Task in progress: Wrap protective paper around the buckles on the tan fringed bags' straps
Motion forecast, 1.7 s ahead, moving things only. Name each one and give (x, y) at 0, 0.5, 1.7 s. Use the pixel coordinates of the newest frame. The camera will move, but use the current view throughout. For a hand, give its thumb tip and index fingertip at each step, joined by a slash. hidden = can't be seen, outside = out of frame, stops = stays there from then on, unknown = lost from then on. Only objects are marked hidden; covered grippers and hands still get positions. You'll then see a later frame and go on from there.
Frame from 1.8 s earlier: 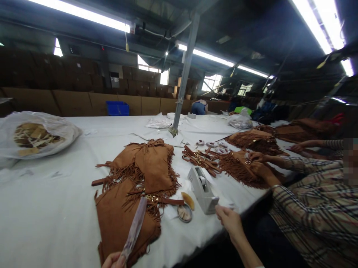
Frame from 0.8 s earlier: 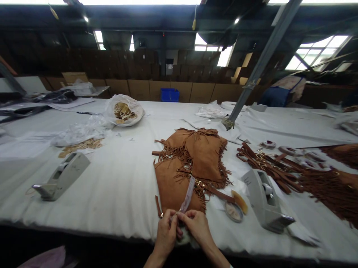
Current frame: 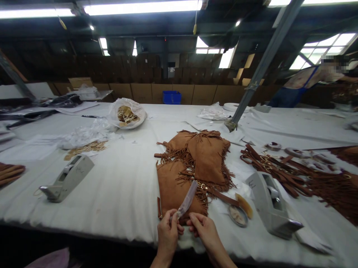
white paper sleeve on strap: (187, 199) (181, 195) (188, 202)
left hand: (178, 212)/(178, 212) (173, 209)/(171, 213) (162, 212)/(163, 211)
right hand: (188, 213)/(186, 218) (174, 209)/(177, 206) (181, 208)/(187, 221)

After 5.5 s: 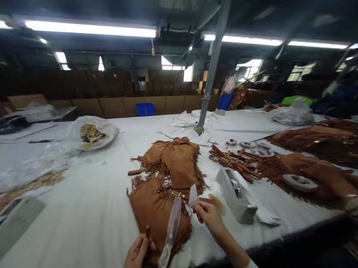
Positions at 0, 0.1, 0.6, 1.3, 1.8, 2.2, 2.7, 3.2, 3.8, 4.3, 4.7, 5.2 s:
tan fringed bag: (155, 213) (152, 212) (154, 209) (153, 208) (152, 207) (150, 207) (148, 207) (148, 207) (146, 206) (147, 205) (148, 204) (149, 210)
white protective paper sheet: (193, 197) (176, 210) (160, 224) (154, 222) (150, 227) (152, 234) (155, 225) (157, 218) (152, 221) (154, 221) (154, 222) (162, 198)
left hand: (148, 236)/(154, 244) (148, 238)/(154, 241) (145, 234)/(149, 241) (151, 236)/(153, 243) (145, 235)/(149, 242) (143, 231)/(148, 239) (143, 237)/(147, 242) (144, 237)/(149, 246) (146, 237)/(149, 246) (149, 234)/(149, 242) (152, 251)/(152, 234) (147, 223)/(151, 229)
right hand: (194, 203)/(194, 212) (178, 212)/(181, 223) (157, 242)/(160, 258) (159, 230)/(150, 225) (157, 232)/(151, 213) (155, 240)/(152, 217) (147, 234)/(150, 244) (154, 211)/(155, 217) (145, 223)/(147, 229) (145, 228)/(149, 232) (147, 222)/(150, 228) (154, 199)/(155, 207)

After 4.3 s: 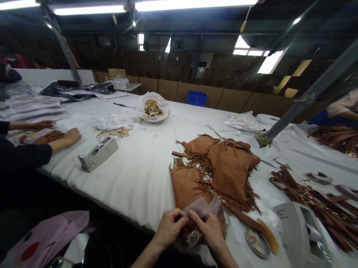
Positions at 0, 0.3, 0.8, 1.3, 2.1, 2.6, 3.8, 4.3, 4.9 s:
tan fringed bag: (189, 191) (191, 191) (199, 198) (196, 196) (192, 191) (189, 189) (192, 190) (197, 191) (193, 191)
white protective paper sheet: (196, 209) (198, 210) (221, 197) (220, 204) (218, 194) (227, 196) (230, 197) (231, 197) (224, 195)
left hand: (188, 216)/(186, 222) (189, 232)/(190, 218) (199, 209)/(200, 216) (208, 213)/(198, 198) (211, 200)/(206, 208) unknown
right hand: (189, 210)/(188, 214) (193, 206)/(191, 213) (214, 193)/(210, 200) (213, 204)/(204, 209) (218, 204)/(208, 198) (220, 199)/(212, 199) (224, 200)/(223, 206) (232, 198)/(227, 206) (233, 195)/(221, 202)

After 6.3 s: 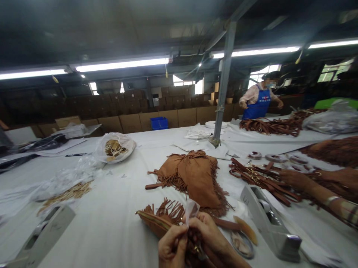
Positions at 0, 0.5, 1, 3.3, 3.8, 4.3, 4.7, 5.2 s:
tan fringed bag: (162, 222) (163, 222) (161, 224) hidden (166, 230) (161, 230) (156, 228) (152, 227)
white protective paper sheet: (191, 211) (195, 215) (190, 218) hidden (188, 230) (183, 229) (180, 221) (172, 220)
right hand: (187, 222)/(188, 228) (186, 212)/(190, 224) (186, 214)/(187, 219) outside (201, 245)/(206, 257) (178, 238)/(182, 245) (177, 231)/(181, 242) unknown

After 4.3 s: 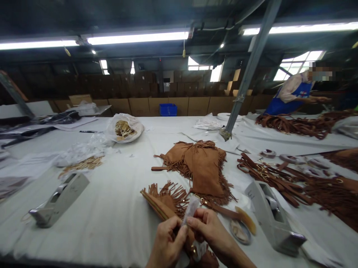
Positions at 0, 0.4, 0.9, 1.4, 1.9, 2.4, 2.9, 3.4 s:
tan fringed bag: (169, 208) (164, 205) (160, 204) (156, 202) (164, 206) (165, 204) (168, 200) (169, 202)
white protective paper sheet: (190, 211) (188, 203) (179, 201) (171, 199) (179, 204) (185, 211) (179, 207) (175, 213)
left hand: (186, 224)/(187, 236) (184, 218)/(185, 213) unknown

